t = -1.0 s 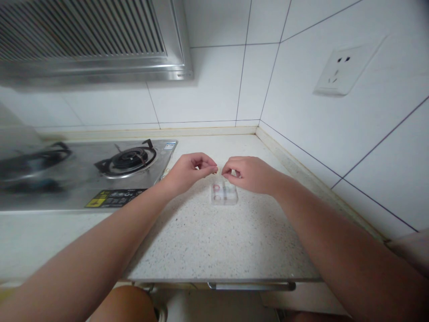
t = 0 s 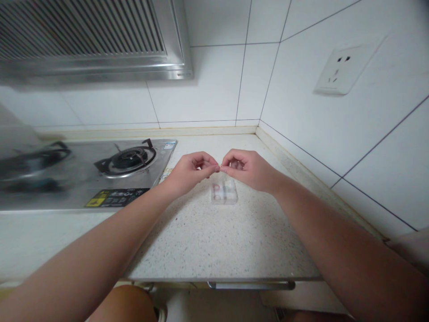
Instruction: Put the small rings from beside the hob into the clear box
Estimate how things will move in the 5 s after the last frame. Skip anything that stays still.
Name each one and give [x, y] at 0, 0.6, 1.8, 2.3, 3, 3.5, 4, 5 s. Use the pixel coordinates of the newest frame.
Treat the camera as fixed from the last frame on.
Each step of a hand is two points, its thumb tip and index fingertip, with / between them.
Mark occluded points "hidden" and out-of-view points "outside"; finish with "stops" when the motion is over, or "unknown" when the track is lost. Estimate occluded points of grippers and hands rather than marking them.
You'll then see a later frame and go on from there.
left hand: [220, 168]/[217, 167] [220, 167]/[217, 169] [213, 158]/[214, 168] [213, 160]/[214, 169] stops

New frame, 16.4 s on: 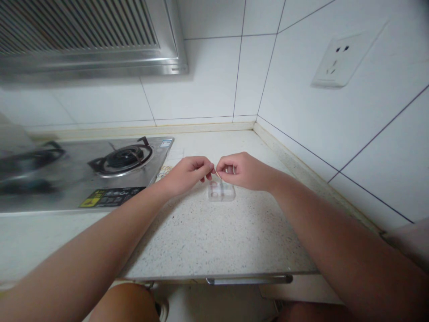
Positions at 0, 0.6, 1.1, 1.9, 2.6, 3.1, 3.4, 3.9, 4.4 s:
small pale yellow ring: [218, 174] [218, 174] [218, 174] [218, 174] [219, 172] [221, 167] [222, 167] stops
right hand: [219, 175]/[220, 178] [219, 175]/[220, 178] [219, 175]/[219, 178] [219, 175]/[220, 178] [219, 173]/[220, 176] [219, 168]/[219, 172] [220, 168]/[219, 173] [224, 168]/[221, 173] [225, 167]/[221, 172]

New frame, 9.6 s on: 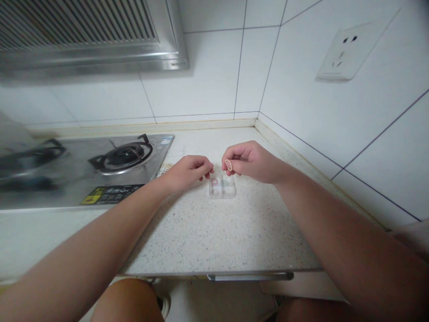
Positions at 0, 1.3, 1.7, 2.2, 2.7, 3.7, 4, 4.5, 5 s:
small pale yellow ring: [229, 165] [221, 168] [220, 168] [222, 168] [226, 167] [228, 166] [228, 166] [226, 175] hidden
right hand: [227, 166]/[224, 170] [222, 169]/[224, 171] [221, 169]/[224, 171] [222, 169]/[224, 171] [224, 168]/[224, 171] [226, 167]/[223, 171] [226, 167]/[225, 171] [228, 171]/[228, 174] [230, 186]/[233, 190]

